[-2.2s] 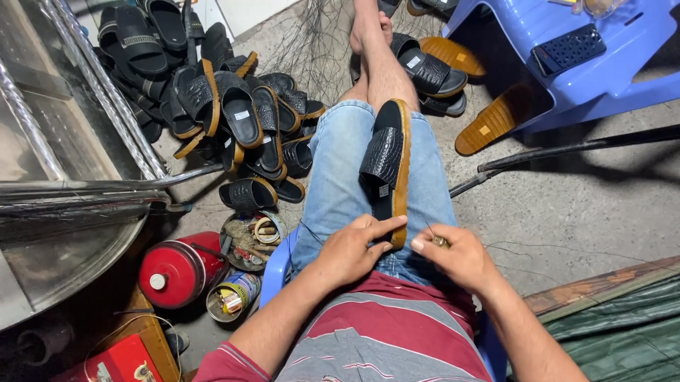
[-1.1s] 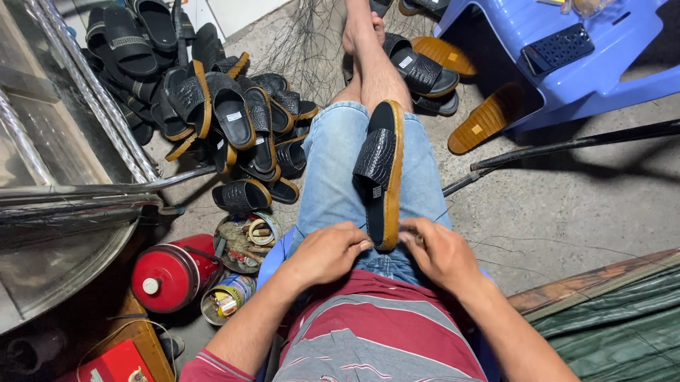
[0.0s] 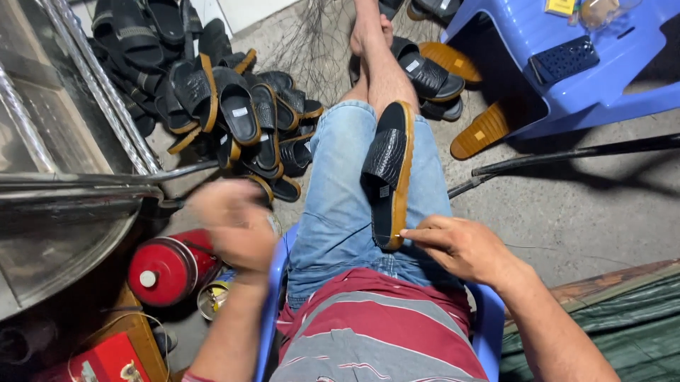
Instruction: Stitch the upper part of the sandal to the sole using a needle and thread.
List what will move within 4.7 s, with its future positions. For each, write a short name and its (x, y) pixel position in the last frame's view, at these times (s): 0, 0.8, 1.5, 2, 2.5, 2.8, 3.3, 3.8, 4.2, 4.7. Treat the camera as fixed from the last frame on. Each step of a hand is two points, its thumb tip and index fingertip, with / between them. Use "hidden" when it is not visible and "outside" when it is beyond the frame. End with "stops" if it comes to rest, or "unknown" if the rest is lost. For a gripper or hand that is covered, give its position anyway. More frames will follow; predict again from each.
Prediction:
stitching awl needle: (404, 235) hidden hidden hidden (423, 240) (401, 244) (552, 200) (434, 233) (433, 230) (433, 241)
black stitching thread: (340, 225) (397, 240) (401, 239) (413, 240) (409, 229) (379, 242) (417, 218) (412, 226) (406, 234) (410, 233)
left hand: (252, 204)/(251, 194) (393, 242)/(395, 240) (390, 241)/(395, 238) (387, 234)/(404, 220) (383, 243)/(399, 215) (371, 247)/(374, 211) (372, 242)/(376, 235) (371, 223)/(387, 212) (395, 240)/(394, 215) (391, 239)/(398, 217)
right hand: (419, 249)/(407, 239) (415, 245)/(403, 236) (408, 247)/(400, 240) (440, 258)/(416, 240) (405, 242)/(403, 246) (389, 245)/(380, 235) (536, 198)/(527, 178) (418, 238)/(414, 229) (413, 228)/(413, 228) (415, 242)/(414, 240)

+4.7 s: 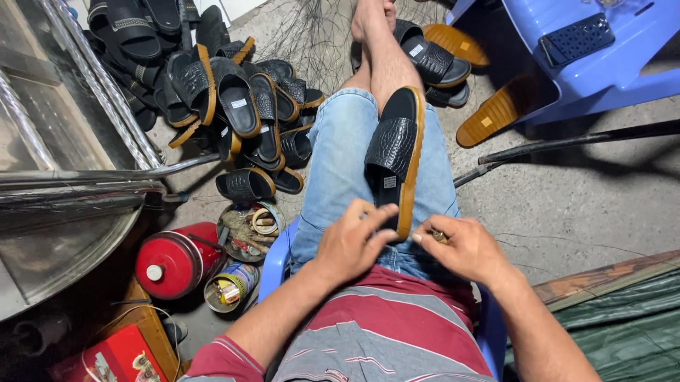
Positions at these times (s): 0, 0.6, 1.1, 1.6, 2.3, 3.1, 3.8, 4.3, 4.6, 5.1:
stitching awl needle: (437, 236) (404, 224) hidden hidden hidden (431, 234) (417, 236) (660, 183) (413, 226) (418, 229)
black stitching thread: (412, 228) (359, 225) (394, 230) (396, 228) (388, 226) (412, 225) (381, 238) (418, 223) (391, 234) (399, 227)
left hand: (392, 235)/(399, 212) (317, 205)/(331, 200) (394, 233)/(391, 229) (393, 233)/(393, 231) (381, 229)/(385, 218) (387, 238)/(402, 211) (374, 244)/(380, 207) (373, 233)/(377, 223) (373, 241)/(381, 240) (380, 239)/(390, 222)
right hand: (417, 237)/(416, 235) (425, 235)/(408, 225) (424, 236)/(405, 227) (407, 239)/(400, 230) (406, 238)/(397, 229) (412, 233)/(409, 228) (402, 237)/(392, 231) (628, 162)/(620, 154) (413, 229)/(410, 224) (413, 233)/(412, 230)

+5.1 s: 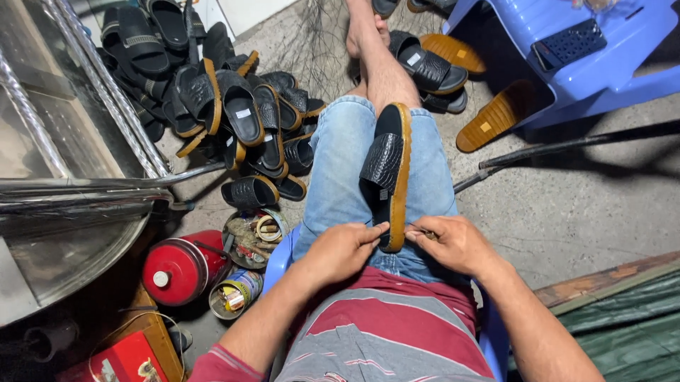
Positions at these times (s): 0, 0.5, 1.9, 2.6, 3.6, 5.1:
stitching awl needle: (416, 233) (402, 233) hidden hidden (461, 233) (404, 232)
black stitching thread: (397, 232) (329, 225) (374, 228) (414, 234) (409, 221) (334, 222)
left hand: (378, 244)/(389, 227) (208, 191)/(198, 183) (369, 253)/(362, 256) (386, 232)/(404, 216) (369, 225)/(374, 217) (219, 184)/(209, 180)
right hand: (411, 238)/(410, 235) (417, 242)/(404, 231) (409, 251)/(401, 243) (443, 255)/(418, 238) (449, 195)/(449, 195) (421, 240)/(405, 230)

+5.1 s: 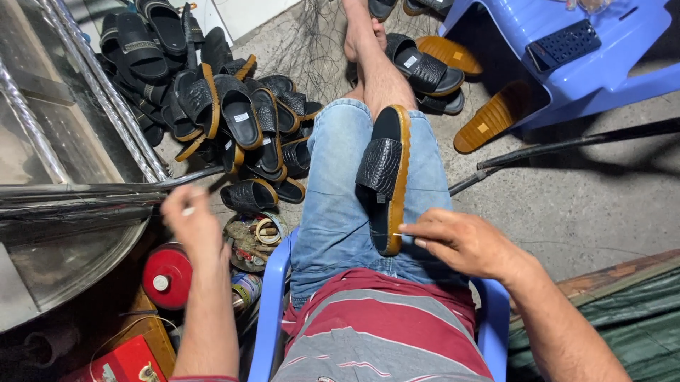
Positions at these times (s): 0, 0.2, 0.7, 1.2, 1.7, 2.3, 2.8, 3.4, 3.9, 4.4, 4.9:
stitching awl needle: (402, 233) (397, 233) hidden hidden hidden hidden (418, 243) (488, 219) (420, 229) (429, 240) (397, 231)
black stitching thread: (331, 225) (352, 232) (390, 238) (394, 234) (387, 235) (411, 233) (408, 230) (414, 222) (404, 223) (408, 232) (335, 226)
left hand: (217, 188)/(208, 184) (317, 219)/(325, 209) (389, 245)/(387, 239) (392, 241)/(392, 238) (373, 251)/(374, 252) (384, 236)/(401, 217) (386, 246)/(400, 217) (372, 226)/(375, 224) (362, 250)/(375, 262) (387, 251)/(392, 225) (241, 198)/(245, 192)
right hand: (418, 242)/(402, 232) (413, 241)/(398, 235) (420, 240)/(401, 236) (411, 243)/(400, 235) (406, 247)/(398, 240) (442, 255)/(416, 237) (403, 243)/(402, 248) (495, 171)/(498, 182) (407, 230)/(409, 227) (412, 244)/(412, 243) (413, 242)/(399, 234)

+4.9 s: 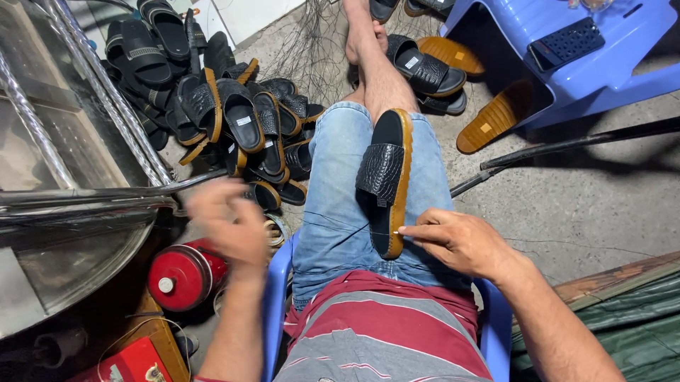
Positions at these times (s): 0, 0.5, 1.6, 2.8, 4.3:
stitching awl needle: (401, 232) hidden hidden (436, 208) (423, 238)
black stitching thread: (338, 227) (392, 236) (391, 229) (400, 222) (407, 234)
left hand: (245, 199)/(249, 193) (393, 240)/(389, 238) (382, 240)/(396, 222) (371, 219)/(374, 222) (388, 244)/(393, 214)
right hand: (417, 243)/(403, 235) (417, 244)/(401, 237) (409, 245)/(398, 235) (422, 201)/(424, 205) (412, 240)/(414, 238)

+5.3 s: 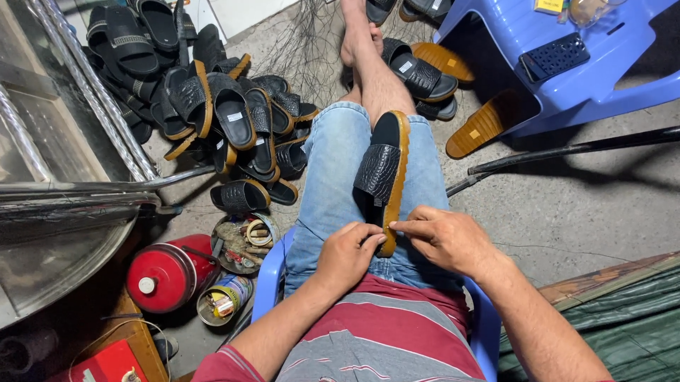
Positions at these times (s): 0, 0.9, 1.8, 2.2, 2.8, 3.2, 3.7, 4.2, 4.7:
stitching awl needle: hidden hidden hidden hidden (425, 230) (385, 240) (557, 183) (425, 224) (425, 232)
black stitching thread: (387, 231) (386, 225) (384, 223) (418, 221) (415, 216) (372, 237) (396, 226) (407, 222) (411, 227)
left hand: (384, 236)/(383, 232) (377, 240)/(379, 240) (377, 223)/(375, 210) (384, 221)/(399, 208) (391, 226)/(398, 210) (376, 247)/(371, 211) (372, 237)/(376, 228) (372, 247)/(381, 247) (399, 250)/(403, 230)
right hand: (411, 238)/(398, 231) (404, 238)/(394, 230) (403, 235)/(395, 228) (454, 240)/(429, 221) (409, 228)/(408, 238) (387, 244)/(379, 235) (541, 174)/(546, 157) (414, 229)/(408, 223) (418, 238)/(414, 232)

